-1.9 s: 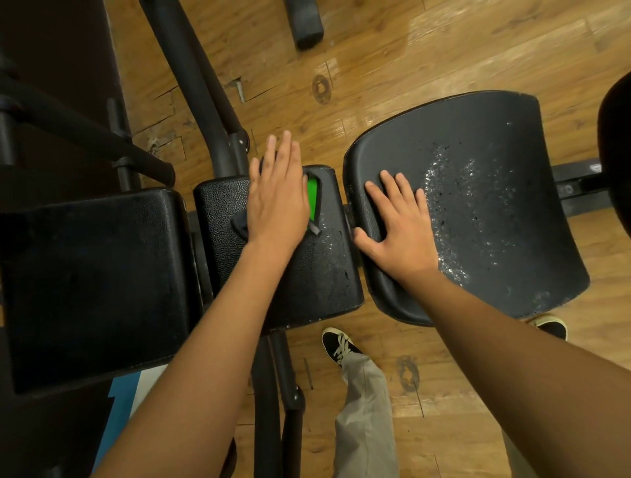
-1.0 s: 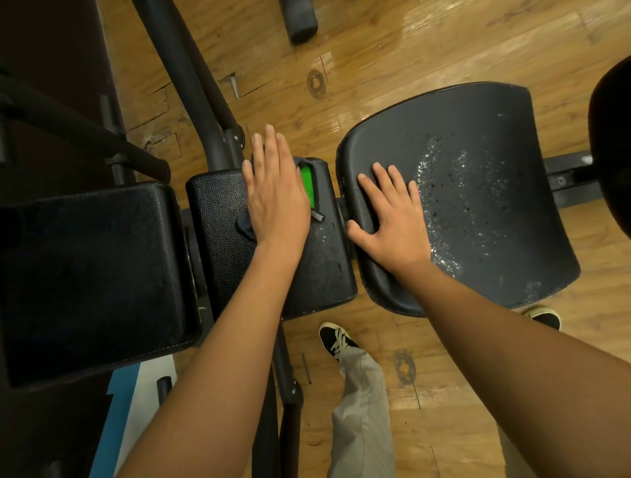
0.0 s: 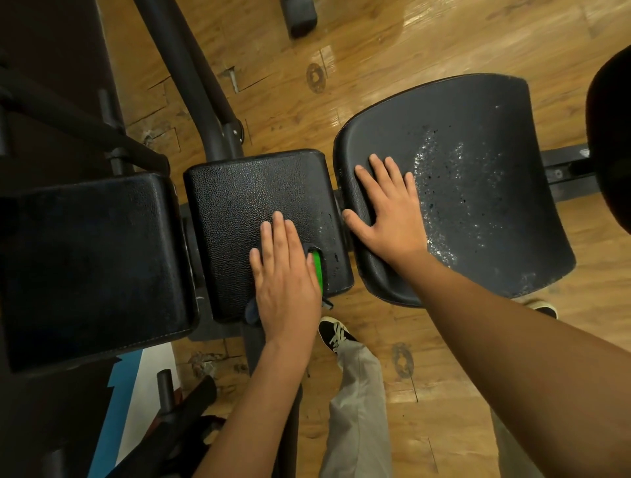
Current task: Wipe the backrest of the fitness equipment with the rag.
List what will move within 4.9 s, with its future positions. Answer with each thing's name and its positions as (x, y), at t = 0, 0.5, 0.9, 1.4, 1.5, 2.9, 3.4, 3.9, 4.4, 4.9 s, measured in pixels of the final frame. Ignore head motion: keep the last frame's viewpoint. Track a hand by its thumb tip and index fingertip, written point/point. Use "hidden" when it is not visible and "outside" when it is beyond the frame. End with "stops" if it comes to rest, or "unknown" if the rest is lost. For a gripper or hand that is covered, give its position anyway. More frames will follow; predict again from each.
dark grey rag with green patch: (290, 288) (290, 223) (289, 192) (294, 195) (294, 200) (312, 300) (317, 289) (310, 220) (307, 191) (320, 178)
left hand: (303, 255)/(281, 224) (304, 189)/(280, 157) (298, 156)/(274, 122) (307, 167)/(284, 134) (305, 168)/(283, 134) (324, 269)/(305, 235) (325, 254)/(305, 224) (326, 187)/(307, 153) (323, 152)/(304, 120) (332, 137)/(312, 110)
right hand: (348, 208)/(361, 164) (355, 204)/(363, 167) (356, 203)/(363, 168) (369, 196)/(364, 167) (368, 195)/(364, 168) (368, 197)/(363, 170) (481, 196)/(487, 170) stops

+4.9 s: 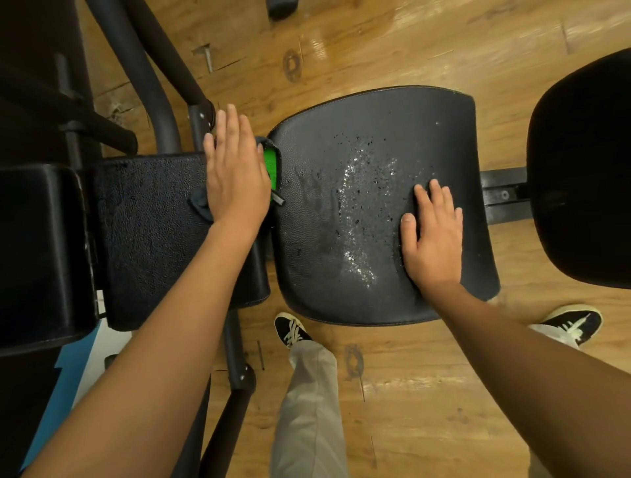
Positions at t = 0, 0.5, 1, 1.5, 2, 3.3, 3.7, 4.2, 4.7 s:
dark grey rag with green patch: (241, 183) (263, 237) (254, 252) (251, 196) (262, 270) (287, 207) (287, 185) (288, 198) (300, 260)
left hand: (252, 141)/(233, 110) (278, 201)/(263, 168) (273, 213)/(262, 177) (268, 162)/(253, 127) (280, 235)/(266, 202) (304, 171)/(282, 135) (302, 166)/(280, 129) (300, 177)/(281, 141) (309, 248)/(298, 214)

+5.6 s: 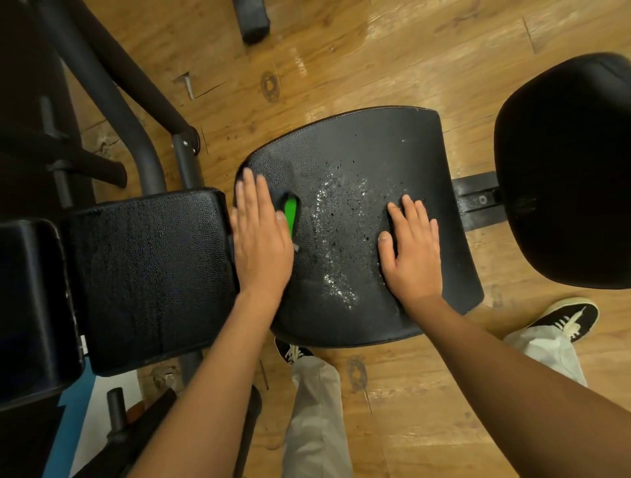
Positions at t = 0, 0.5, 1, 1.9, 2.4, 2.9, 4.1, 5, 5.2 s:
dark grey rag with green patch: (265, 233) (265, 201) (285, 300) (275, 245) (283, 252) (278, 213) (286, 227) (286, 165) (294, 226)
left hand: (274, 208)/(252, 174) (276, 180)/(258, 145) (298, 291)/(282, 258) (292, 223)/(271, 189) (300, 230)/(283, 195) (294, 198)/(278, 163) (300, 205)/(282, 169) (301, 151)/(283, 114) (312, 202)/(296, 164)

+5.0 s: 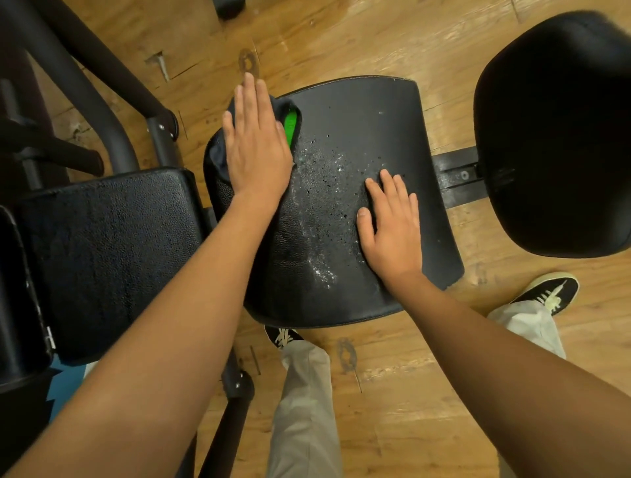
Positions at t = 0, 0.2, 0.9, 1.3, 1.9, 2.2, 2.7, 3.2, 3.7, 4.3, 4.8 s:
dark grey rag with green patch: (257, 141) (268, 204) (265, 151) (280, 264) (268, 141) (280, 200) (281, 225) (287, 239) (275, 196) (289, 203) (290, 231)
left hand: (272, 125)/(251, 84) (285, 179)/(268, 139) (284, 136)/(266, 95) (297, 238)/(283, 199) (283, 127)/(265, 85) (297, 178)/(280, 136) (302, 211)/(288, 174) (306, 213)/(292, 172) (296, 182)/(279, 143) (305, 177)/(287, 138) (310, 218)/(292, 180)

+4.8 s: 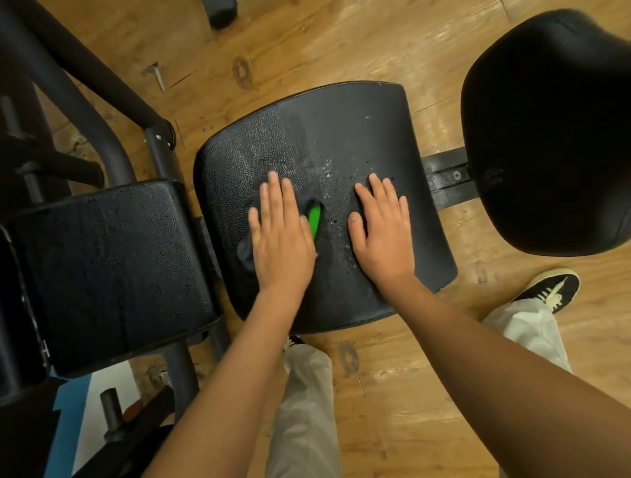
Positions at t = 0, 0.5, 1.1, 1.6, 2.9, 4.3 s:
dark grey rag with green patch: (281, 239) (279, 201) (281, 220) (300, 287) (289, 137) (313, 281)
left hand: (300, 225)/(280, 188) (294, 179)/(276, 139) (301, 206)/(283, 169) (316, 264)/(297, 229) (307, 118)/(287, 80) (325, 265)/(298, 235)
right hand: (358, 212)/(360, 186) (358, 212)/(360, 186) (358, 212)/(360, 185) (357, 212)/(360, 186) (380, 230)/(384, 197) (382, 229)/(387, 196)

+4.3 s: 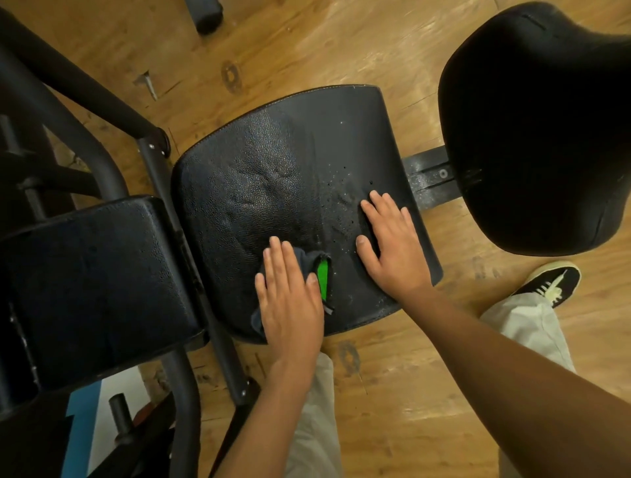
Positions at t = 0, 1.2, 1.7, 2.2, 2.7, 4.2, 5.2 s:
dark grey rag with green patch: (294, 290) (303, 213) (293, 174) (292, 172) (286, 177) (289, 171) (314, 242)
left hand: (305, 273)/(278, 244) (219, 205)/(193, 170) (218, 205)/(194, 171) (219, 204)/(194, 171) (219, 205)/(194, 171) (222, 204)/(198, 171) (225, 202)/(204, 170)
right hand: (362, 234)/(366, 201) (273, 209)/(300, 170) (261, 159)/(273, 123) (255, 161)/(261, 121) (252, 169)/(258, 126) (258, 159)/(267, 120) (285, 229)/(290, 193)

